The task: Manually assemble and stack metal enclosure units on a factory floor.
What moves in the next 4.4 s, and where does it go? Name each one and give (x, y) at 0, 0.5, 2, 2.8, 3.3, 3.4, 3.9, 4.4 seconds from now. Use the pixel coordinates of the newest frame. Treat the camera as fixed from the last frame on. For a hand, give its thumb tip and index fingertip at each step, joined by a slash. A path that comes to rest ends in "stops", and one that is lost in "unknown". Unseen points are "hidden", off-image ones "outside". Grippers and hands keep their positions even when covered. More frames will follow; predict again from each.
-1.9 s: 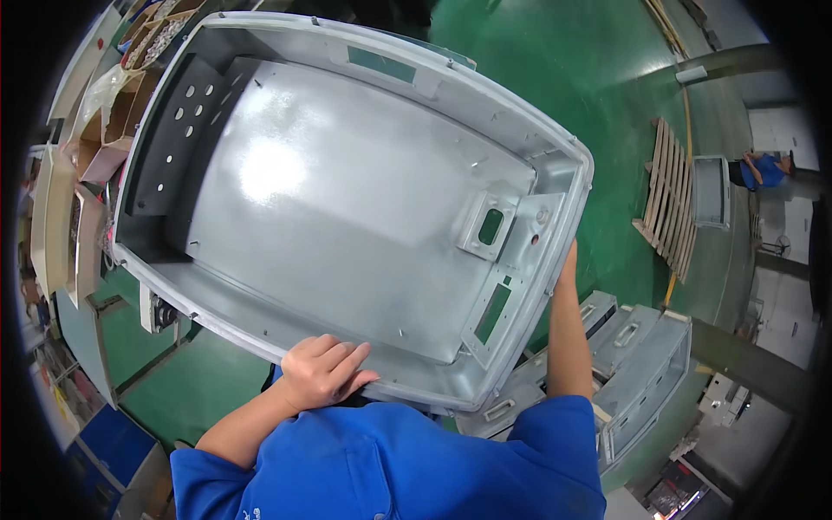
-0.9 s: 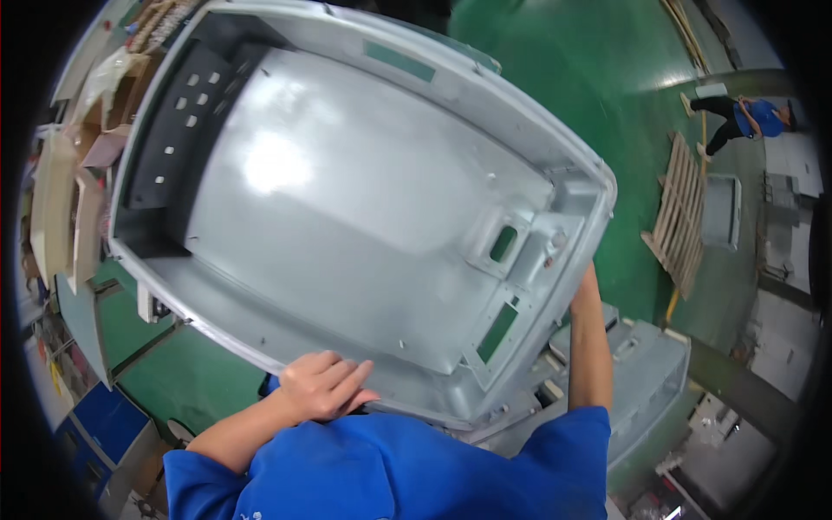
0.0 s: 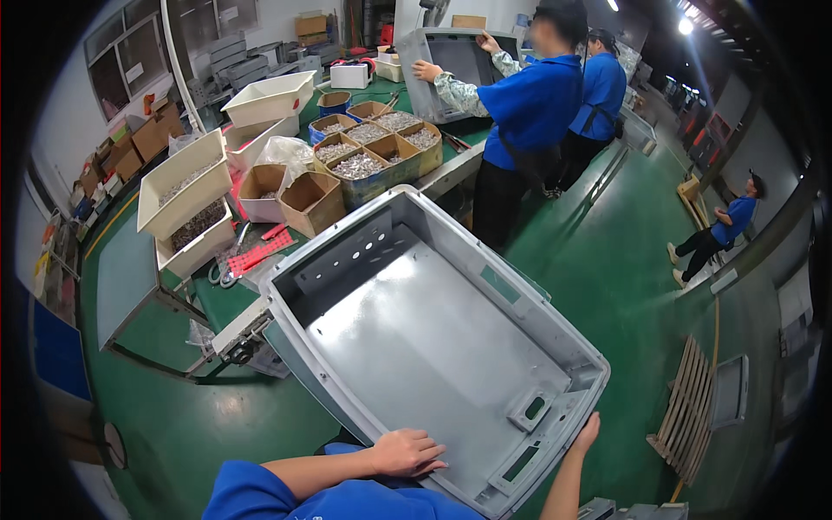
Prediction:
grey metal enclosure: (435, 351) (424, 352) (403, 318) (419, 324) (416, 314) stops
left hand: (443, 464)/(440, 450) (443, 467)/(442, 452) (328, 371)/(330, 357) (331, 388)/(328, 376) (329, 385)/(335, 371) stops
right hand: (591, 413)/(588, 407) (559, 428)/(556, 419) (421, 433)/(422, 432) (422, 441)/(431, 438) (395, 417)/(402, 412) stops

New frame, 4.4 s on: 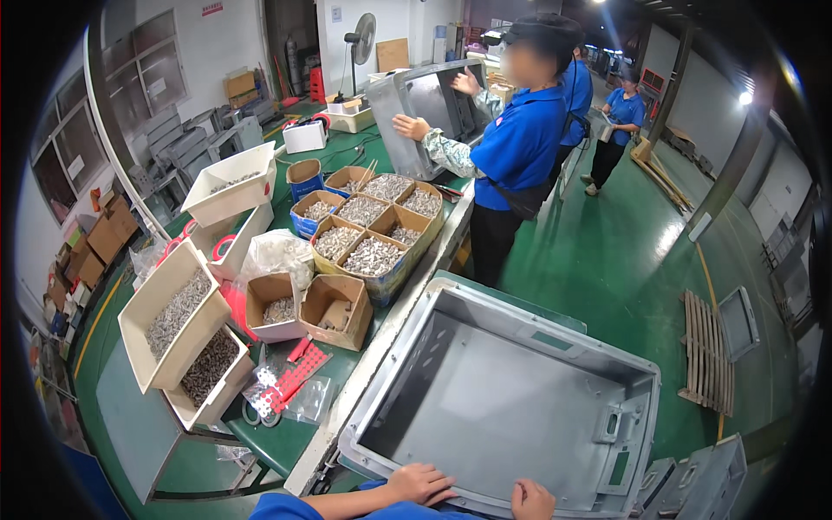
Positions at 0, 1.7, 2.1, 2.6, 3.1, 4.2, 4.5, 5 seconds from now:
grey metal enclosure: (504, 398) (504, 404) (502, 402) (501, 401) (502, 401) (489, 415) (522, 425) (535, 435)

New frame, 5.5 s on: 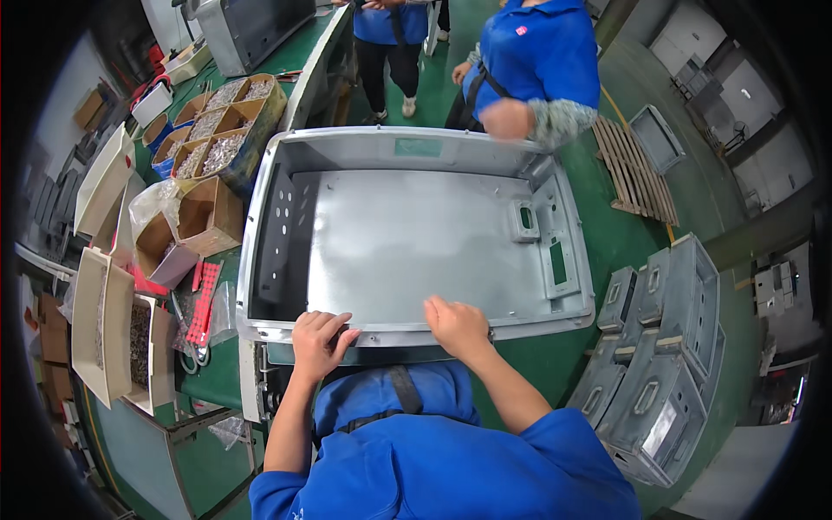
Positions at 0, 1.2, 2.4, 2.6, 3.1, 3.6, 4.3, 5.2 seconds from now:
grey metal enclosure: (416, 240) (369, 226) (304, 238) (300, 242) (310, 239) (327, 229) (381, 225) (417, 240)
left hand: (357, 332)/(347, 317) (367, 360)/(364, 326) (262, 302)/(263, 293) (264, 290)/(268, 282) (276, 275)/(279, 267) (289, 259)/(291, 242) (255, 272)/(255, 259) (254, 281)/(237, 261)
right hand: (428, 306)/(438, 311) (469, 299)/(473, 296) (338, 310)/(339, 311) (340, 310)/(342, 311) (349, 314)/(353, 317) (348, 330)/(349, 332) (308, 329)/(310, 326) (364, 328)/(370, 330)

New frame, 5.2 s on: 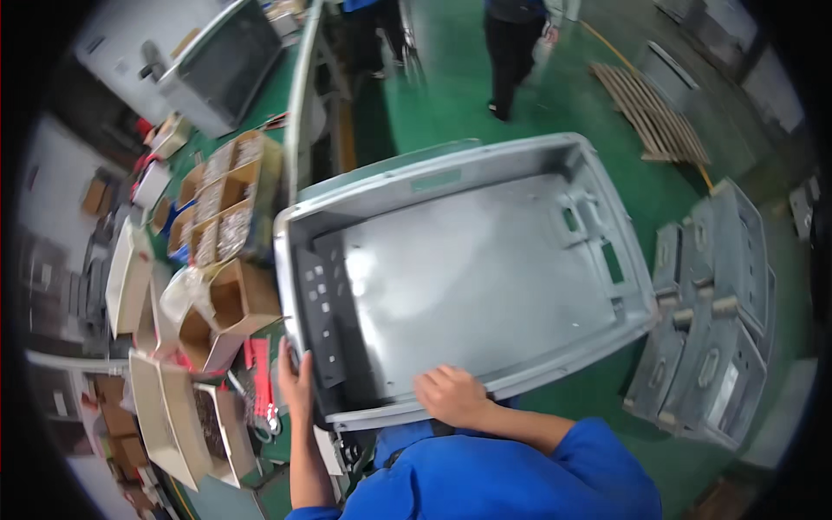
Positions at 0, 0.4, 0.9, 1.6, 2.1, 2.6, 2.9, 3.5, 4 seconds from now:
grey metal enclosure: (462, 279) (478, 273) (460, 273) (467, 272) (480, 271) (470, 273) (466, 271) (463, 278) (443, 282)
right hand: (425, 386)/(431, 387) (422, 391)/(428, 391) (423, 392)/(433, 397) (423, 401)/(432, 402) (422, 408)/(425, 403) (422, 409)/(426, 404) (425, 406)/(430, 405) (426, 402)/(432, 402) (426, 387)/(429, 379)

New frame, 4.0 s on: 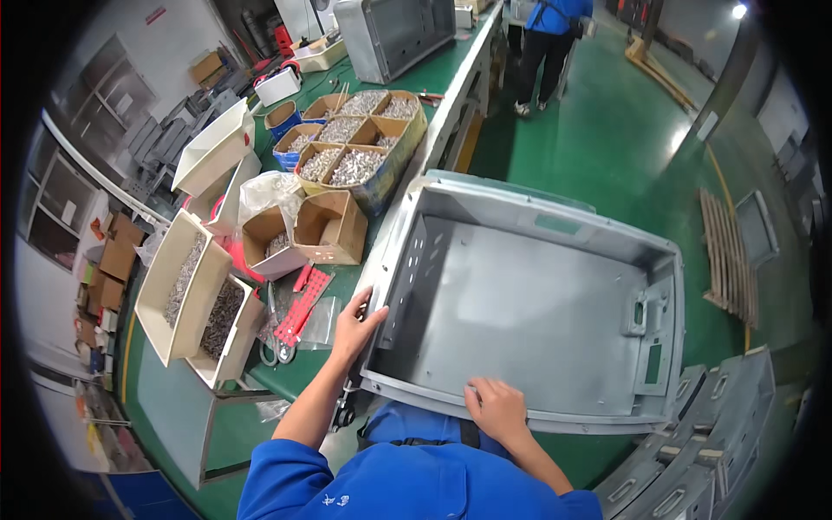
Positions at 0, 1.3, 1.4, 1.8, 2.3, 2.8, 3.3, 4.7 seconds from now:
right hand: (468, 391)/(472, 385) (508, 379)/(513, 377) (536, 380)/(541, 378) (545, 384)/(550, 387) (543, 384)/(547, 387) (543, 384)/(548, 388) (545, 383)/(549, 384) (551, 383)/(555, 382)

